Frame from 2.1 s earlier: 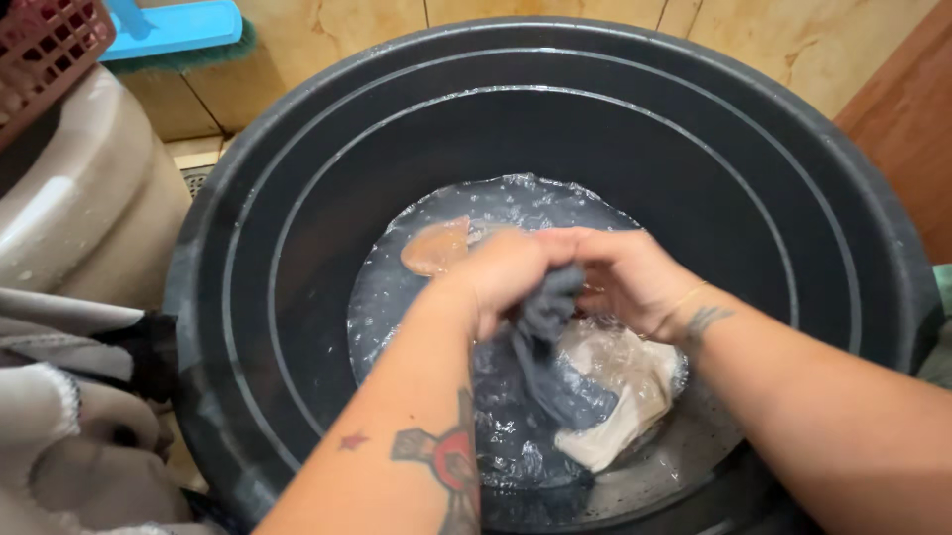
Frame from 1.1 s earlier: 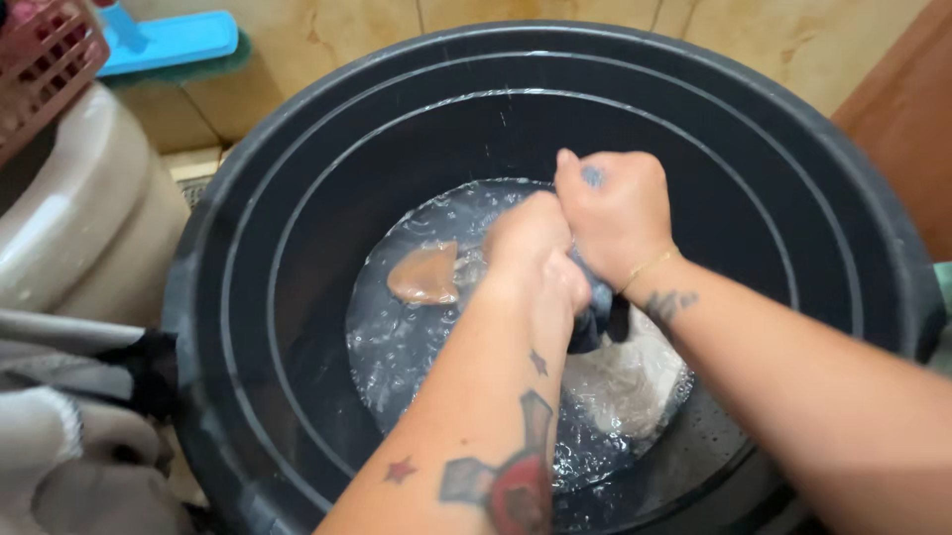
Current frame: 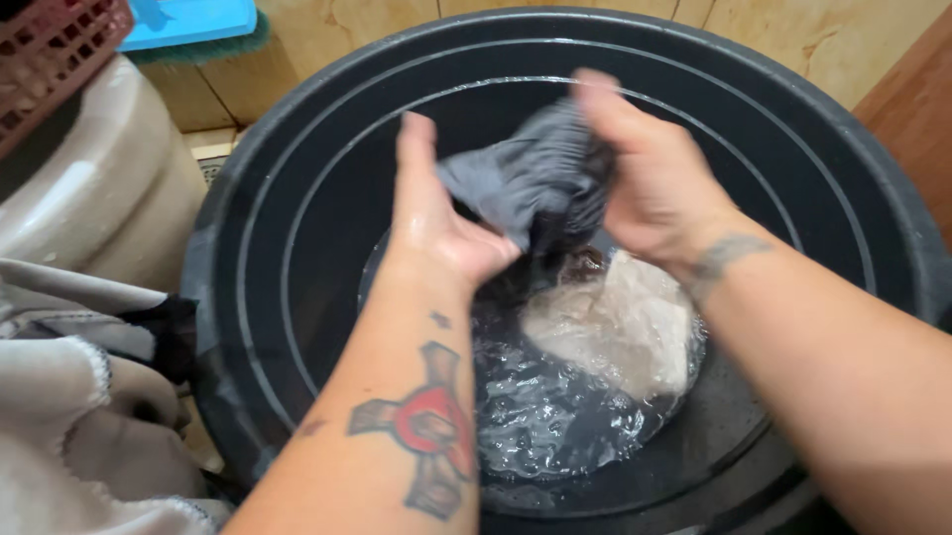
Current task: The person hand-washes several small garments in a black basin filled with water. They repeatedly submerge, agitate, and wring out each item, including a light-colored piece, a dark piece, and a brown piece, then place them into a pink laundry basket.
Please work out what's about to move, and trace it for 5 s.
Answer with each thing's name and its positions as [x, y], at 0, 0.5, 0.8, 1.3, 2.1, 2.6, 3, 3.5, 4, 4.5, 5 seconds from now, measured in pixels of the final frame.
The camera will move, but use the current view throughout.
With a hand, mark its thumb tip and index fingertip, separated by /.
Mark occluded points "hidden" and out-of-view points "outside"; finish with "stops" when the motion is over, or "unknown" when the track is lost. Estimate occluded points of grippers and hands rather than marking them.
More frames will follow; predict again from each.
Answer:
dark gray garment: [538, 186] [582, 250] [565, 176] [585, 253] [528, 213] [518, 159] [566, 295] [549, 205] [458, 160] [574, 320] [543, 224]
left hand: [414, 122]/[492, 138] [564, 156]/[577, 164] [395, 95]/[500, 100] [561, 146]/[587, 184] [427, 90]/[472, 109] [492, 139]/[528, 155] [520, 164]/[540, 176] [448, 72]/[535, 88] [469, 119]/[499, 125] [549, 230]/[543, 239] [553, 95]/[567, 140]
right hand: [567, 106]/[533, 120] [551, 132]/[579, 174] [622, 93]/[629, 105] [580, 325]/[560, 296] [551, 229]/[548, 235] [463, 153]/[490, 182] [515, 163]/[543, 204] [553, 273]/[539, 259] [414, 170]/[458, 182] [564, 221]/[579, 246] [584, 149]/[556, 177]

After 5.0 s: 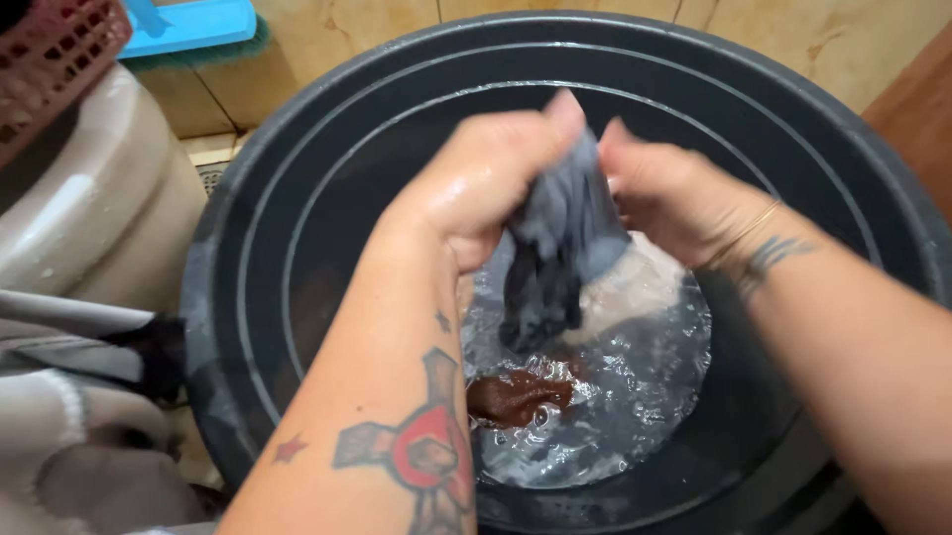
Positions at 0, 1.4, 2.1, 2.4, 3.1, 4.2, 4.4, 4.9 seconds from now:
dark gray garment: [558, 238] [550, 312] [541, 206] [458, 180] [553, 291] [569, 344] [569, 283] [422, 110]
left hand: [570, 112]/[583, 155] [517, 261]/[531, 272] [454, 164]/[494, 167] [486, 169]/[515, 157] [528, 345]/[504, 315] [554, 366]/[550, 300] [582, 346]/[574, 306] [475, 115]/[531, 92]
right hand: [599, 163]/[570, 191] [626, 242]/[617, 235] [538, 156]/[515, 142] [410, 202]/[462, 220] [582, 345]/[575, 314] [568, 351]/[594, 361] [581, 199]/[574, 206] [383, 131]/[411, 111]

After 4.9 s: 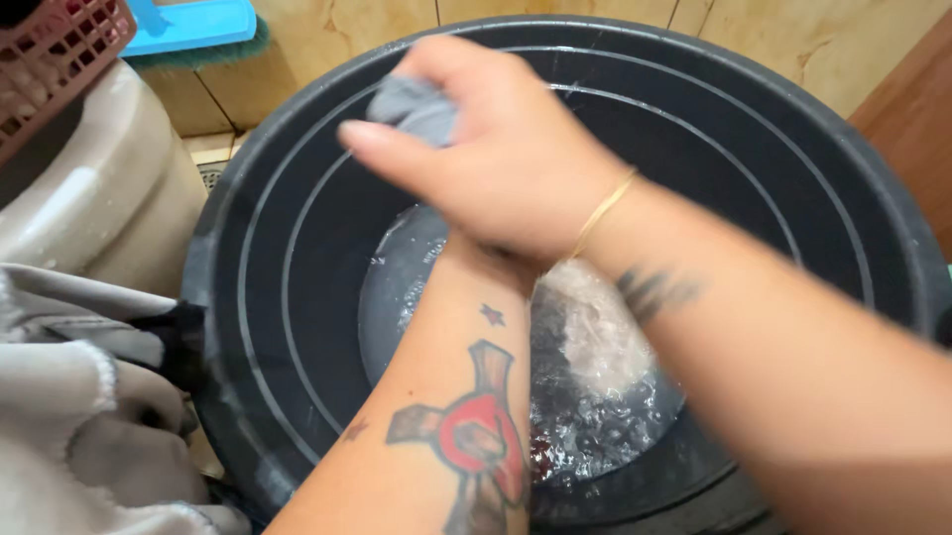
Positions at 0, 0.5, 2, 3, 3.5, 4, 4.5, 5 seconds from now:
dark gray garment: [416, 113] [598, 204] [524, 234] [575, 301] [537, 250] [575, 305] [530, 306] [532, 256]
left hand: [468, 118]/[522, 97] [585, 138]/[585, 148] [495, 154]/[533, 170] [564, 273]/[550, 268] [435, 168]/[482, 187] [530, 170]/[545, 173] [500, 252]/[483, 261] [568, 307]/[551, 273]
right hand: [379, 132]/[406, 114] [642, 135]/[637, 175] [469, 161]/[485, 194] [562, 185]/[553, 242] [536, 158]/[526, 187] [529, 155]/[542, 185] [568, 298]/[580, 301] [575, 183]/[558, 196]

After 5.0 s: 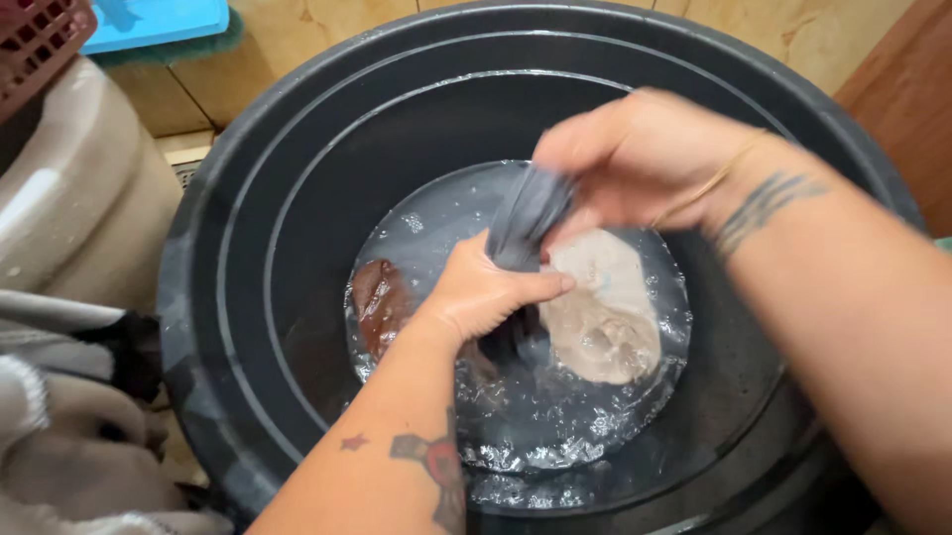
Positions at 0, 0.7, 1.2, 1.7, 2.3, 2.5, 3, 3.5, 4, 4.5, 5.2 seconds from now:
dark gray garment: [524, 245] [549, 183] [525, 161] [531, 189] hidden hidden hidden hidden hidden hidden hidden
light beige garment: [601, 309] [601, 309] [601, 309] [601, 309] [601, 309] [601, 309] [601, 309] [579, 368] [525, 170] [557, 253] [550, 269]
left hand: [563, 297]/[545, 261] [534, 101]/[499, 128] [466, 148]/[516, 138] [369, 142]/[487, 135] [344, 201]/[418, 170] [370, 206]/[440, 183] [474, 256]/[493, 262] [575, 389]/[563, 367] [377, 108]/[452, 103] [534, 173]/[541, 180] [457, 167]/[478, 206]
right hand: [564, 165]/[547, 181] [553, 136]/[538, 154] [489, 149]/[541, 171] [538, 167]/[526, 164] outside [532, 48]/[507, 80] [598, 313]/[602, 292] [563, 324]/[553, 322] [577, 141]/[555, 134] [519, 144]/[542, 173] [620, 181]/[621, 209]

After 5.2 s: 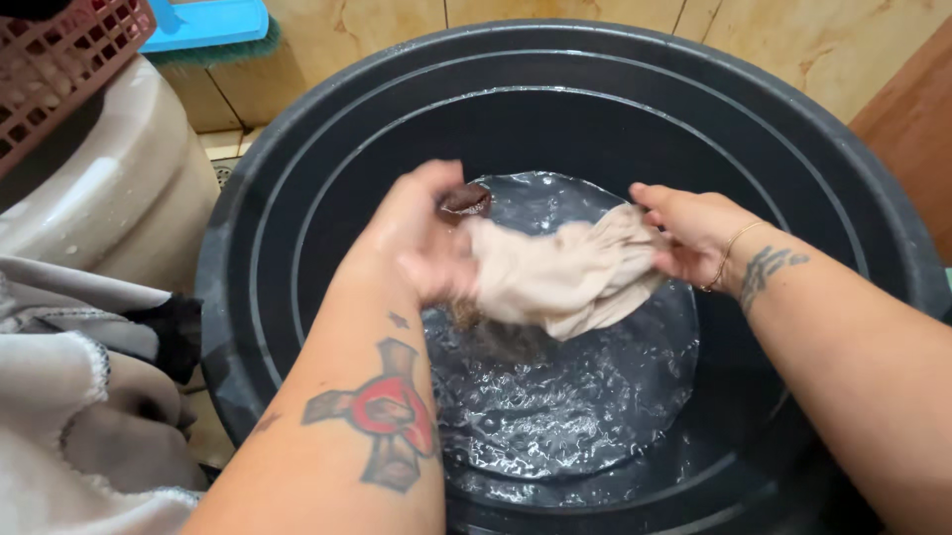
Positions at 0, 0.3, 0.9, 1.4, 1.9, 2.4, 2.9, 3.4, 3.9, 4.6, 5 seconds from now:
light beige garment: [562, 273] [546, 318] [618, 259] [595, 286] [578, 305] [564, 372] [575, 393] [473, 266] [564, 262] [556, 427] [634, 145]
left hand: [478, 173]/[495, 211] [526, 384]/[529, 364] [592, 176]/[616, 179] [478, 160]/[521, 179] [535, 260]/[529, 265] [541, 433]/[540, 389] [547, 396]/[544, 383] [491, 256]/[539, 282] [517, 209]/[552, 220] [580, 414]/[566, 346] [601, 251]/[572, 230]
right hand: [631, 196]/[631, 223] [608, 402]/[582, 373] [622, 220]/[584, 243] [465, 180]/[483, 185] [633, 250]/[648, 249] [619, 377]/[606, 358] [613, 329]/[618, 330] [442, 299]/[460, 310] [584, 224]/[591, 256] [584, 378]/[577, 379] [702, 54]/[683, 45]

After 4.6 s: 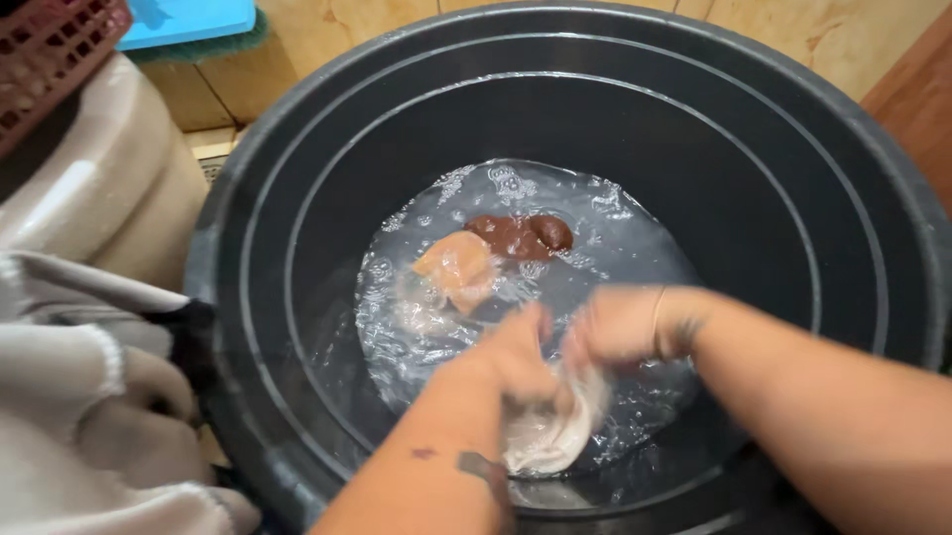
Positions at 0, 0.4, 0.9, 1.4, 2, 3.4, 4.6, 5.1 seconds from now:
light beige garment: [553, 419] [633, 121] [542, 151] [552, 147] [524, 210] hidden hidden hidden
dark brown garment: [518, 236] [518, 236] [518, 236] [518, 236] [518, 236] [518, 236] [535, 209] hidden
left hand: [578, 402]/[563, 333] [598, 235]/[568, 213] [569, 94]/[540, 113] [601, 136]/[579, 104] [473, 160]/[478, 167] [426, 234]/[437, 259] [525, 158]/[536, 167] [510, 201]/[520, 214]
right hand: [582, 365]/[575, 367] [705, 19]/[685, 10] [542, 115]/[540, 141] [523, 254]/[504, 208] [502, 239]/[526, 220] [632, 204]/[634, 210] [544, 175]/[559, 211] [413, 202]/[444, 224]

